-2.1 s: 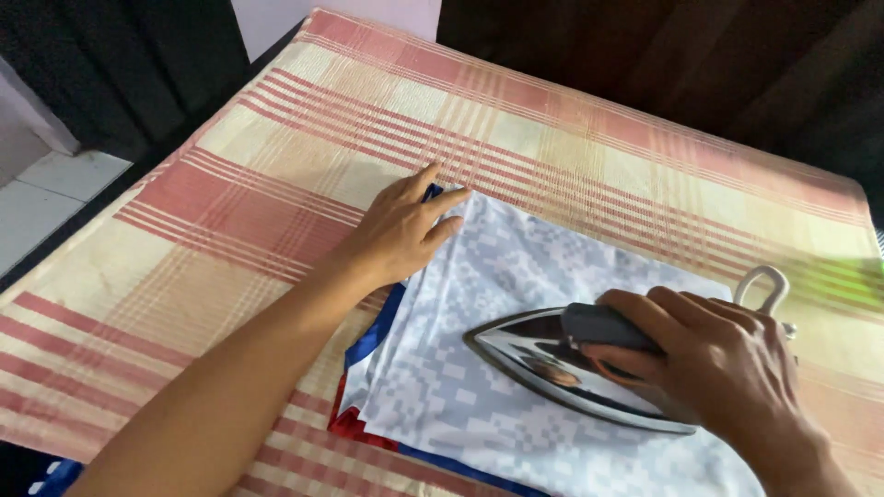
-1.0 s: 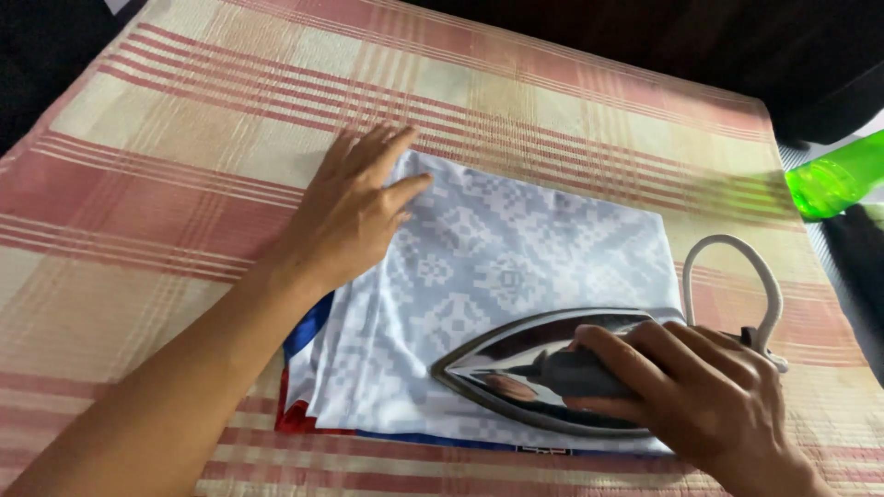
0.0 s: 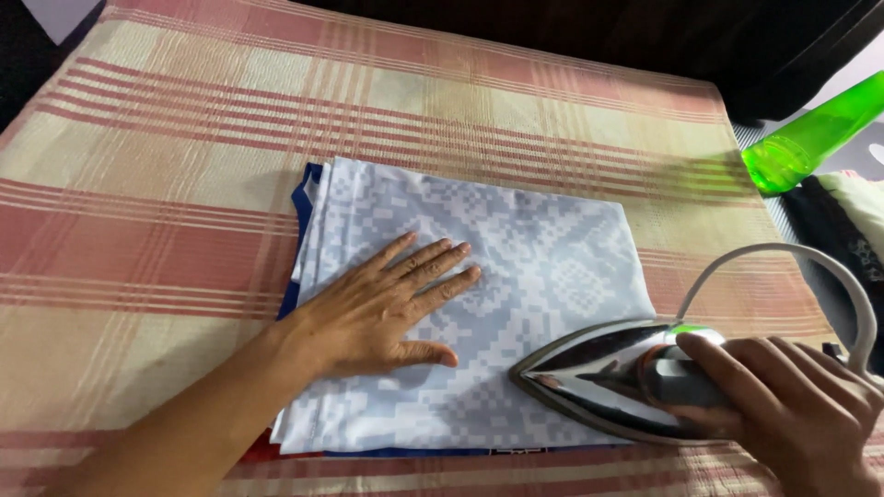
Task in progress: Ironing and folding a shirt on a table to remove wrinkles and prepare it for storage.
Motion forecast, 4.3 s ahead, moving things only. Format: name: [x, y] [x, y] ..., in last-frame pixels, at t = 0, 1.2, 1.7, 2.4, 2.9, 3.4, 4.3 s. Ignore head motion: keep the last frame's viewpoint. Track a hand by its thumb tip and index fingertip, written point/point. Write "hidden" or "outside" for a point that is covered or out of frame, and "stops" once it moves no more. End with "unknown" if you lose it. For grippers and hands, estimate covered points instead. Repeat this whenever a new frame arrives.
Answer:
chrome iron with gray handle: [663, 384] [843, 293] [849, 263] [858, 220] [845, 198] outside outside
left hand: [455, 366]/[480, 268] [458, 367]/[484, 268] [458, 364]/[484, 268] [463, 369]/[493, 272] [462, 367]/[488, 272] [407, 246]/[369, 164] [251, 426]/[334, 368]
right hand: [674, 407]/[688, 339] outside unknown

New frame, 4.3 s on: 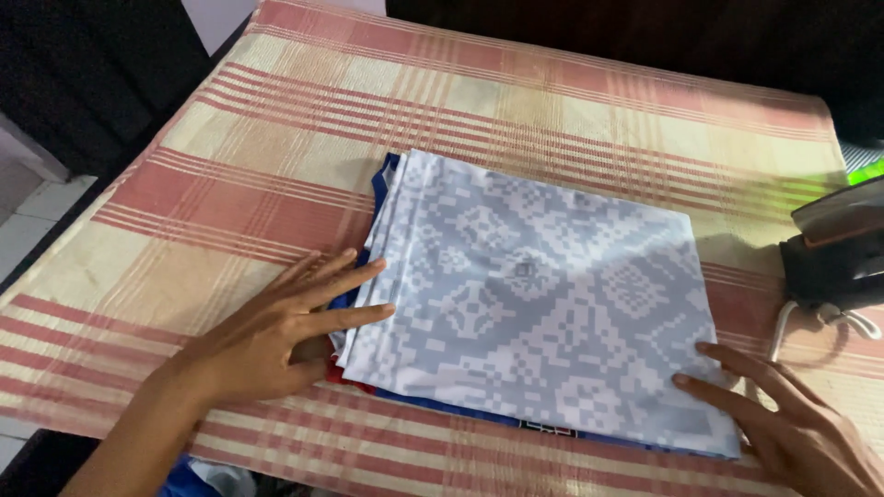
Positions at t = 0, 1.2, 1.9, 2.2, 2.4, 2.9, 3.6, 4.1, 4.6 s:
chrome iron with gray handle: [843, 248] [843, 248] [843, 248] [843, 248] [843, 248] [843, 248] [843, 248] [843, 248] outside
folded white patterned jersey with blue collar: [532, 304] [571, 293] [525, 282] stops
left hand: [323, 352]/[393, 312] [325, 195]/[325, 170] [400, 161]/[383, 171] [416, 136]/[377, 160] [403, 143]/[395, 136] [401, 134]/[407, 120] [449, 355]/[471, 277] [562, 454]/[616, 376] [565, 453]/[615, 396]
right hand: [726, 430]/[681, 375] [877, 315]/[852, 282] [683, 219]/[683, 212] [679, 215]/[693, 189] [688, 217]/[672, 204] [686, 224]/[683, 205] [641, 265]/[651, 214] [837, 313]/[879, 365] [876, 268]/outside

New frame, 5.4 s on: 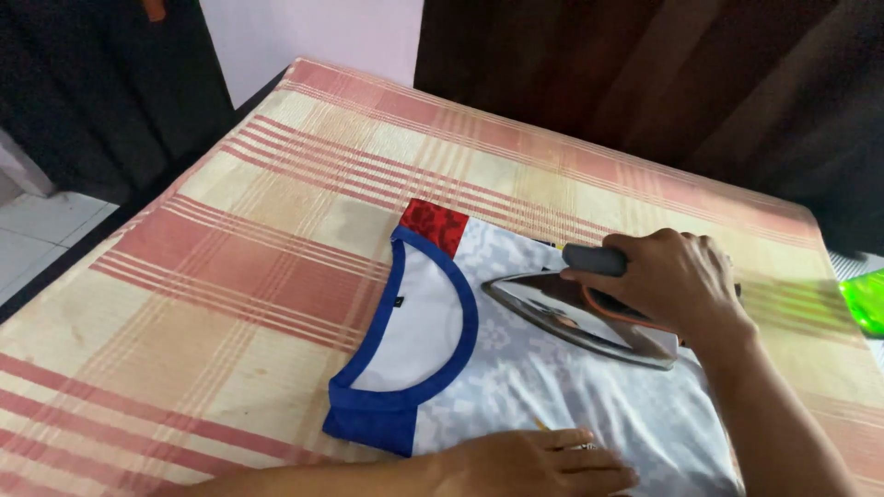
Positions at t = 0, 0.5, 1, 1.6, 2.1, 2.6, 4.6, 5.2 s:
chrome iron with gray handle: [594, 306] [603, 289] [625, 291] [632, 295] [637, 291] [676, 294] [479, 245] [481, 243]
left hand: outside outside outside/[629, 486] outside/[631, 496] outside outside/[640, 496] outside/[599, 485] outside
right hand: [573, 273]/[613, 274] [580, 254]/[615, 264] [612, 254]/[656, 276] [613, 263]/[654, 282] [613, 256]/[649, 279] [651, 261]/[680, 293] [484, 215]/[516, 233] [494, 201]/[514, 215]

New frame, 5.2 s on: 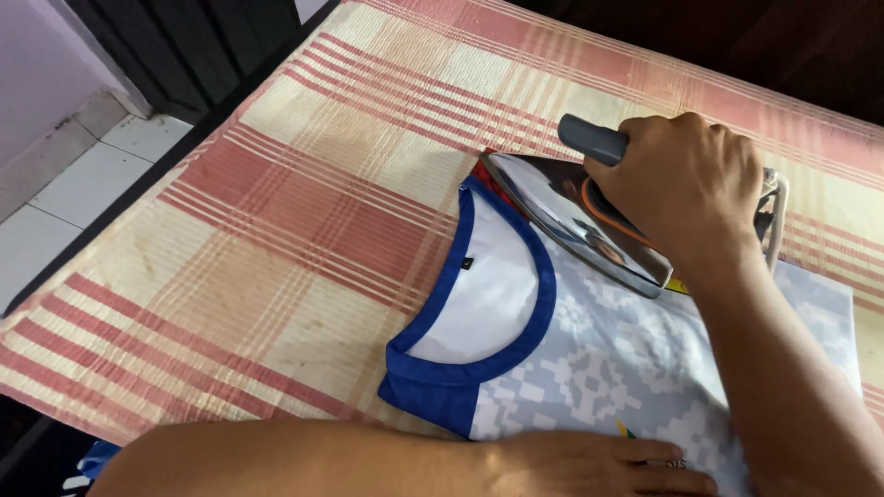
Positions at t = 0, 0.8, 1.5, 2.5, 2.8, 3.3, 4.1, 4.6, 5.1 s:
chrome iron with gray handle: [587, 214] [589, 219] [591, 219] [612, 232] [600, 248] [594, 250] [606, 296] [612, 305] [561, 380]
left hand: outside outside [691, 394]/[706, 407] [468, 168]/[465, 172] [457, 156]/[462, 179] [466, 159]/[463, 177] [477, 183]/[468, 174] stops
right hand: [601, 155]/[623, 174] [602, 158]/[625, 178] [590, 156]/[626, 178] [625, 170]/[633, 192] [612, 191]/[633, 209] [603, 195]/[628, 212] [608, 253]/[637, 271] [594, 271]/[648, 275] [580, 358]/[606, 347]

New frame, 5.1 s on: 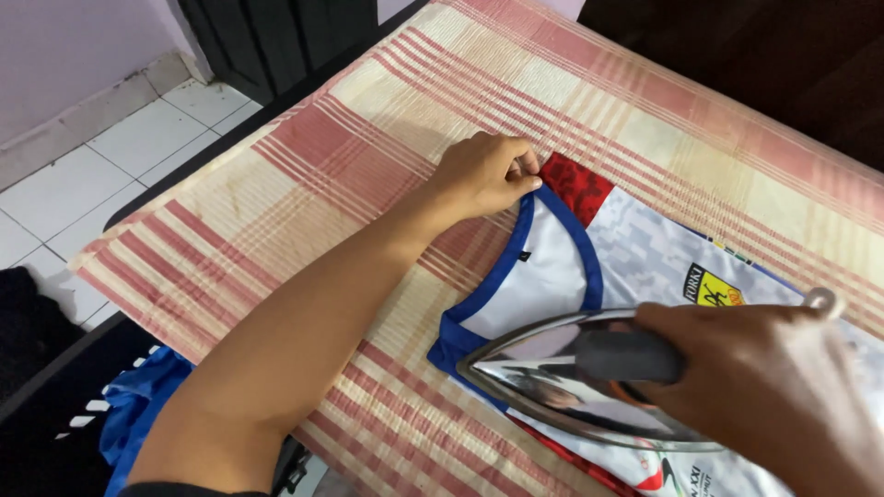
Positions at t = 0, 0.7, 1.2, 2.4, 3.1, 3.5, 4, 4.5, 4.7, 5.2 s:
chrome iron with gray handle: [601, 376] [593, 367] [592, 368] [609, 384] [591, 371] [588, 371] [589, 377] [592, 371] [608, 364] [625, 367]
left hand: [539, 186]/[533, 177] [543, 191]/[532, 170] [536, 189]/[519, 167] [422, 379]/[422, 377] [561, 184]/[491, 212] [554, 208]/[509, 203] [544, 218]/[514, 206] [544, 222]/[505, 211] [540, 235]/[482, 224] [497, 307]/[468, 277]
right hand: [623, 358]/[650, 352] [607, 354]/[641, 334] [606, 362]/[640, 349] [605, 358]/[650, 351] [599, 353]/[637, 338] [608, 367]/[645, 352] [604, 378]/[641, 360] [601, 361]/[655, 359] [609, 348]/[675, 356] [625, 333]/[675, 347]

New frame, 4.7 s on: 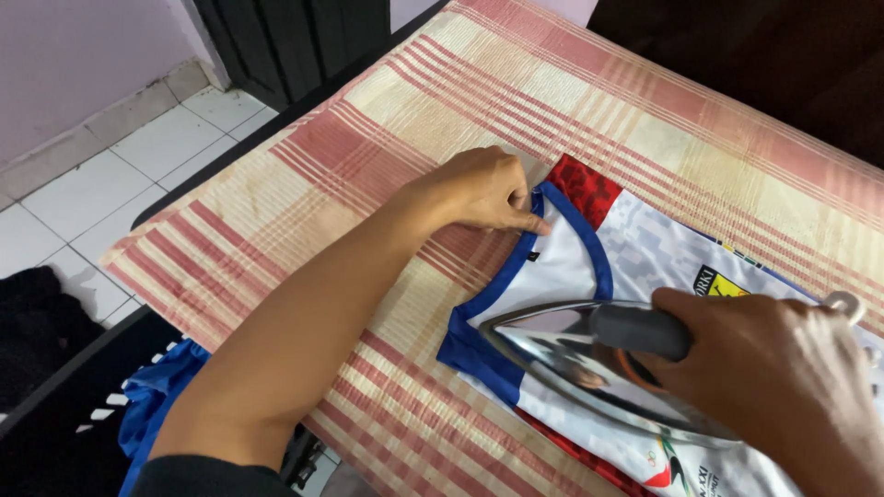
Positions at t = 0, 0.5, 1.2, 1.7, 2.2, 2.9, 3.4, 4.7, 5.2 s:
chrome iron with gray handle: [615, 362] [632, 364] [639, 374] [631, 391] [630, 392] [662, 366] [680, 342] stops
left hand: [549, 235]/[492, 224] [505, 303]/[478, 273] [419, 350]/[418, 372] [435, 373]/[431, 374] [571, 223]/[512, 210] [551, 187]/[530, 177] [559, 196]/[550, 166] [559, 208]/[568, 186] [557, 212]/[569, 188]
right hand: [616, 345]/[682, 355] [632, 331]/[682, 345] [639, 328]/[682, 351] [624, 366]/[664, 352] [637, 369]/[680, 375] [662, 345]/[706, 352] [688, 318]/[723, 331] [702, 296]/[718, 322] [707, 290]/[723, 320]

